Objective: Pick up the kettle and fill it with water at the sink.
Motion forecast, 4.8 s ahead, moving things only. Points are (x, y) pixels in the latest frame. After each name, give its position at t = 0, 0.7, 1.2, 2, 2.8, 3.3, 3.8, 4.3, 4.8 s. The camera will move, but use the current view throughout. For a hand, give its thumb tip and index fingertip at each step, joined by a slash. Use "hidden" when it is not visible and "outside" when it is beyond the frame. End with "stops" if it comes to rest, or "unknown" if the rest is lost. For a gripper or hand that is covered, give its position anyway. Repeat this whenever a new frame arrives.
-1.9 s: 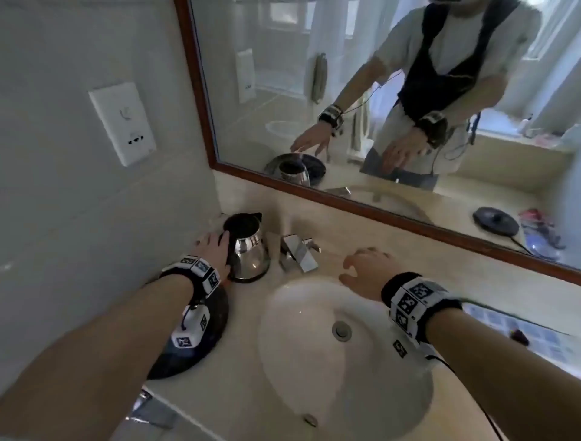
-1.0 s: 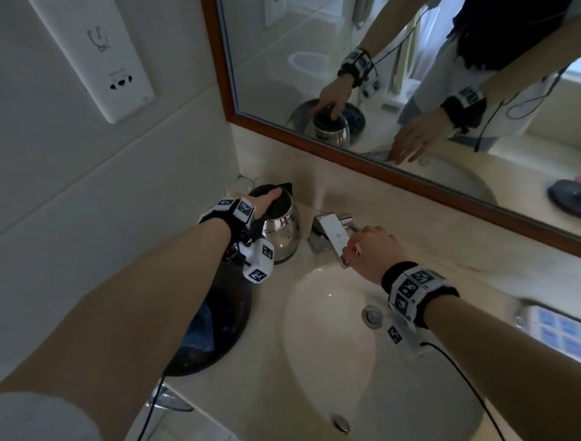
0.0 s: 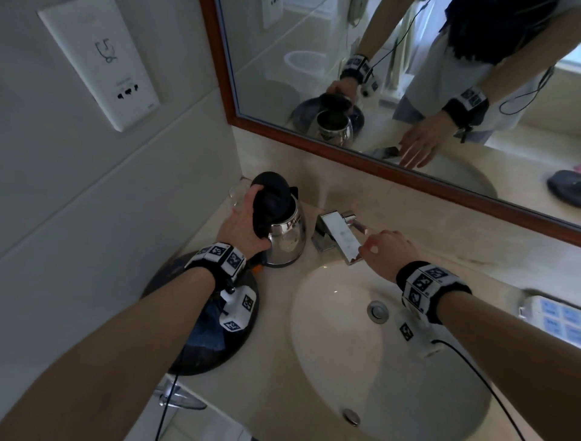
stainless steel electric kettle: (281, 230) (321, 300) (356, 309) (359, 287) (359, 285) stops
left hand: (267, 239)/(261, 186) (298, 310)/(279, 244) (344, 320)/(338, 269) (346, 295)/(334, 247) (349, 293)/(333, 245) stops
right hand: (363, 245)/(364, 250) (382, 232)/(384, 224) (363, 228)/(370, 236) stops

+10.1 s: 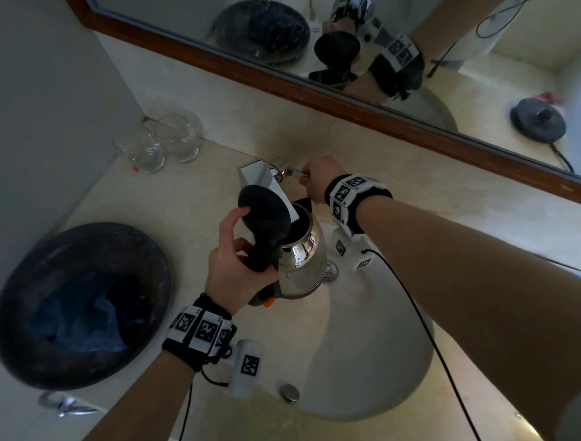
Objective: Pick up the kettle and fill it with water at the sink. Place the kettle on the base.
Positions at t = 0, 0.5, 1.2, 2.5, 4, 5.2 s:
stainless steel electric kettle: (294, 253) (294, 254) (294, 255) (283, 270) (319, 313) outside
left hand: (280, 266)/(247, 210) (281, 265)/(248, 209) (281, 266)/(249, 210) (267, 282)/(244, 226) (282, 323)/(299, 264) outside
right hand: (303, 178)/(309, 188) (304, 179)/(310, 189) (304, 179)/(309, 185) (287, 179)/(282, 177) (390, 261)/(370, 241) outside

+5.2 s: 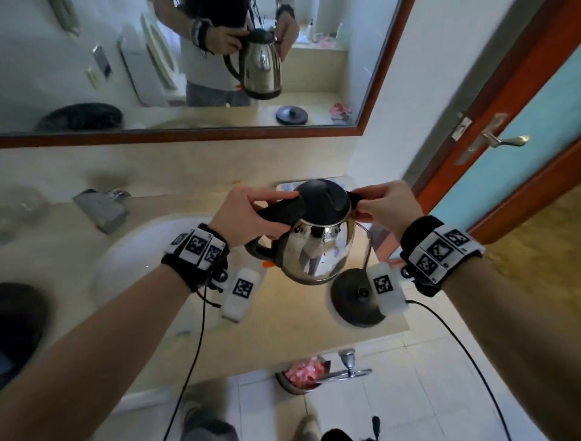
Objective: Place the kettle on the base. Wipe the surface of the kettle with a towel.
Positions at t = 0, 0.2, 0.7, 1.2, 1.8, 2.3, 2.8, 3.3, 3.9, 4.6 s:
stainless steel electric kettle: (315, 235) (363, 248) (382, 277) (383, 283) (381, 289) stops
dark blue towel: outside outside outside outside outside outside outside outside (234, 215) (432, 297)
left hand: (284, 229)/(298, 193) (340, 245)/(355, 212) (367, 279)/(376, 250) (373, 288)/(379, 259) (352, 299)/(355, 265) (108, 390)/(106, 372) outside outside (203, 222)/(211, 207) (424, 272)/(430, 259)
right hand: (358, 210)/(346, 196) (404, 226)/(392, 212) (418, 259)/(407, 248) (416, 265)/(406, 254) (422, 261)/(409, 248) (225, 251)/(209, 245) outside outside (229, 217)/(227, 208) (447, 311)/(451, 311)

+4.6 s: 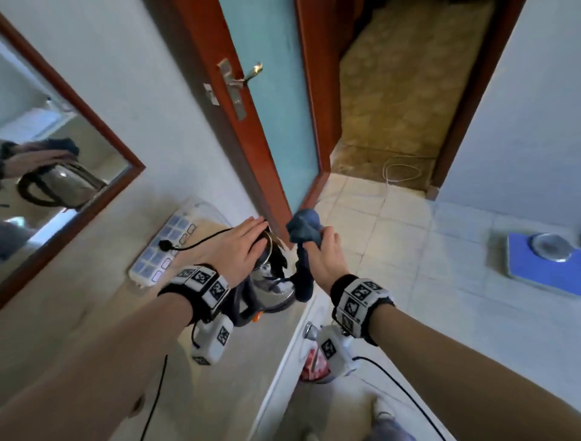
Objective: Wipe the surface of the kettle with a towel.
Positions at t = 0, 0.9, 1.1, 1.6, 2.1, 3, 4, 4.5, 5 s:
dark blue towel: (304, 236) (287, 250) (277, 236) (282, 236) (269, 293) (276, 249) (280, 234) (279, 237) (286, 288)
right hand: (308, 244)/(313, 239) (292, 242)/(286, 233) (282, 233)/(274, 226) (285, 241)/(283, 232) (259, 304)/(271, 298) (281, 251)/(284, 250) (241, 231)/(250, 239) (282, 237)/(273, 228) (286, 285)/(297, 280)

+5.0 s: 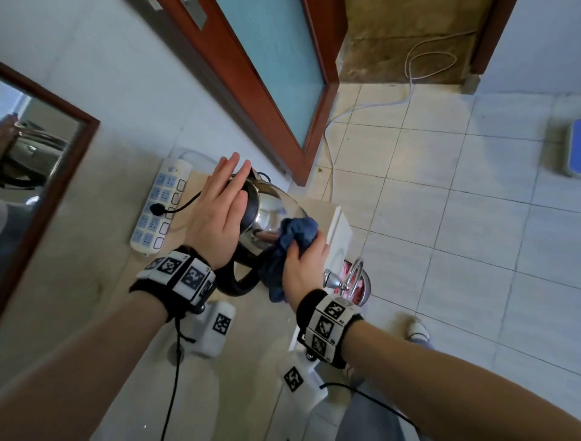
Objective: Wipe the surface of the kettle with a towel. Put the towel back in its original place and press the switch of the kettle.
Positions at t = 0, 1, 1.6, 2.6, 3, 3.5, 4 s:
dark blue towel: (290, 246) (226, 274) outside outside hidden hidden hidden
left hand: (238, 191)/(245, 162) (194, 270)/(197, 222) outside outside outside (140, 293)/(142, 263) (208, 288)/(217, 293)
right hand: (291, 242)/(305, 232) (216, 266)/(236, 238) outside outside outside (218, 305)/(239, 297) (296, 301)/(249, 282)

